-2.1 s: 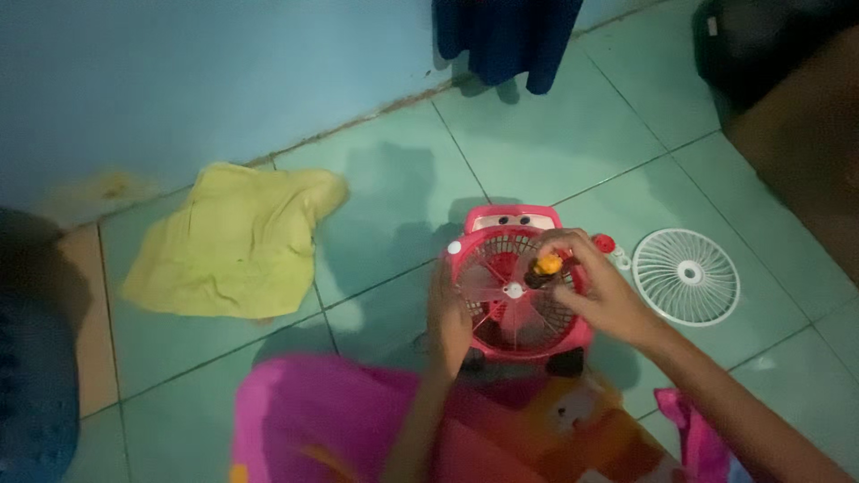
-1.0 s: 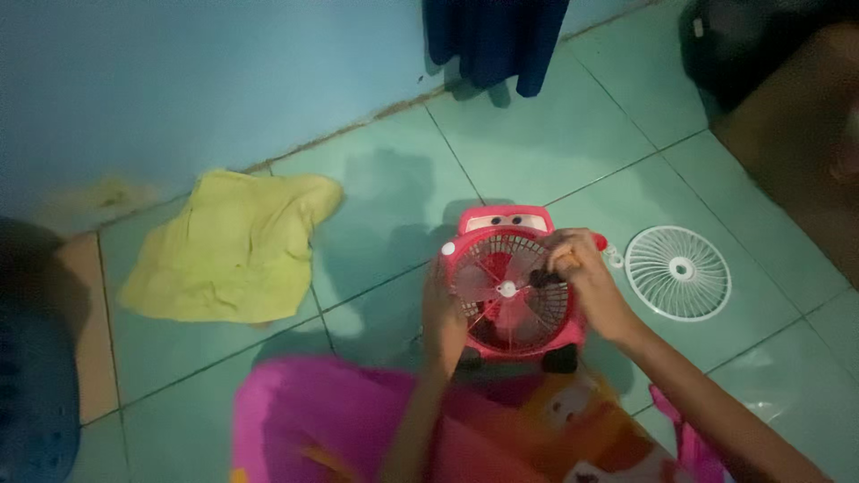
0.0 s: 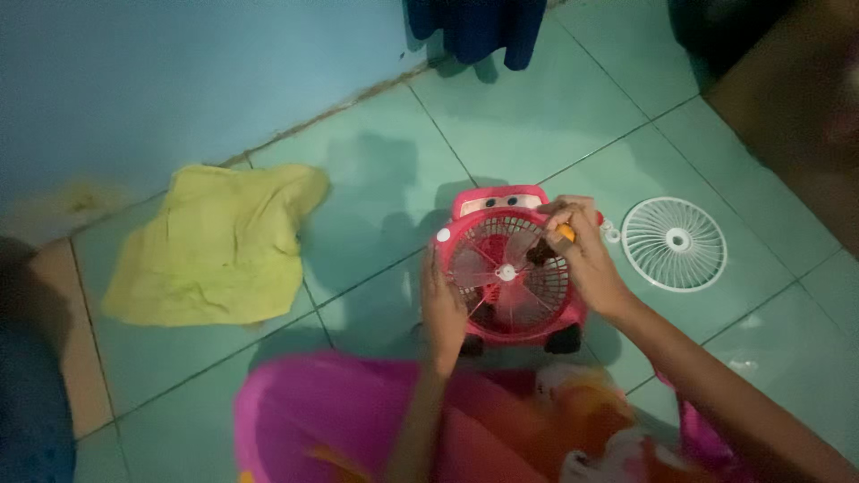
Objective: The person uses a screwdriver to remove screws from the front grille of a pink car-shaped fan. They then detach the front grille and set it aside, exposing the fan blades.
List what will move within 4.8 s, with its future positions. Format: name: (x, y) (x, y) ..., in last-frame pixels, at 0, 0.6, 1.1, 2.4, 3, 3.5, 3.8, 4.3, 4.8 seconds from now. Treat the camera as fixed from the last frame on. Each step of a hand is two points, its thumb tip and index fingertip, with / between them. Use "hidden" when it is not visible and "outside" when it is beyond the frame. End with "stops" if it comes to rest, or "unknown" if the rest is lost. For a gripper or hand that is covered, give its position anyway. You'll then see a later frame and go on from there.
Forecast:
black and orange screwdriver: (552, 243) (564, 251) (568, 257) (547, 262) stops
right hand: (550, 232)/(547, 230) (549, 254)/(567, 236) (553, 264)/(582, 245) (534, 270)/(545, 245) (536, 259)/(547, 228) (545, 255)/(565, 241) (538, 269)/(538, 224) (549, 272)/(548, 223) (536, 264)/(540, 221)

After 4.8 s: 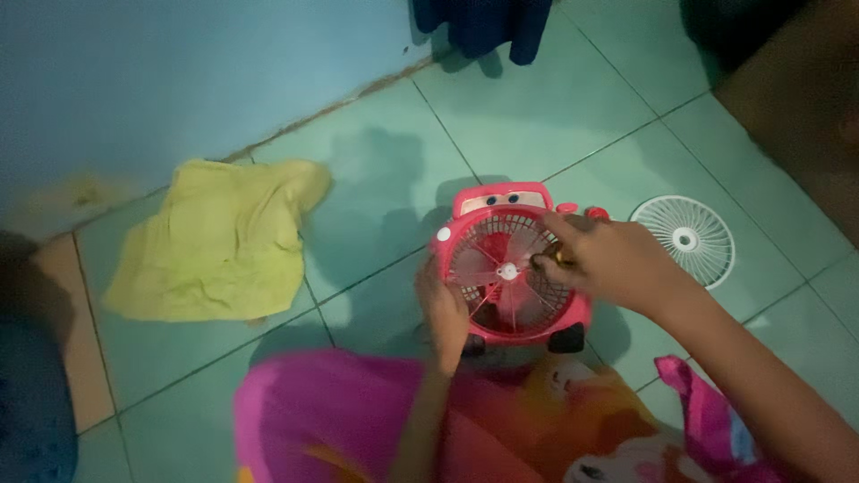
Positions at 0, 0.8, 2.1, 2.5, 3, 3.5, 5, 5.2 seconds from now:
right hand: (540, 264)/(546, 219) (544, 271)/(549, 223) (555, 251)/(571, 219) (551, 254)/(563, 222) (558, 254)/(576, 223) (546, 260)/(562, 226) (524, 263)/(539, 251) (534, 261)/(559, 235)

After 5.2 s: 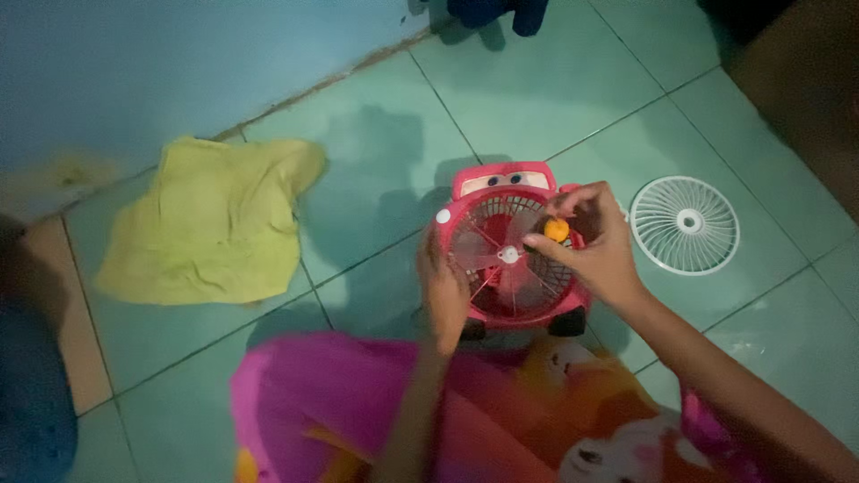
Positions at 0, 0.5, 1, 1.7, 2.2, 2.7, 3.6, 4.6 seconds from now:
left hand: (453, 254)/(435, 221) (522, 258)/(517, 241) (524, 266)/(514, 241) (521, 270)/(513, 245) (521, 268)/(512, 246) (521, 270)/(500, 229) (512, 268)/(482, 241) (509, 270)/(482, 243)
right hand: (533, 241)/(559, 214) (555, 230)/(554, 208) (541, 250)/(546, 219) (545, 246)/(554, 211) (531, 240)/(529, 236) (552, 236)/(545, 220) (541, 254)/(557, 216) (537, 235)/(531, 208)

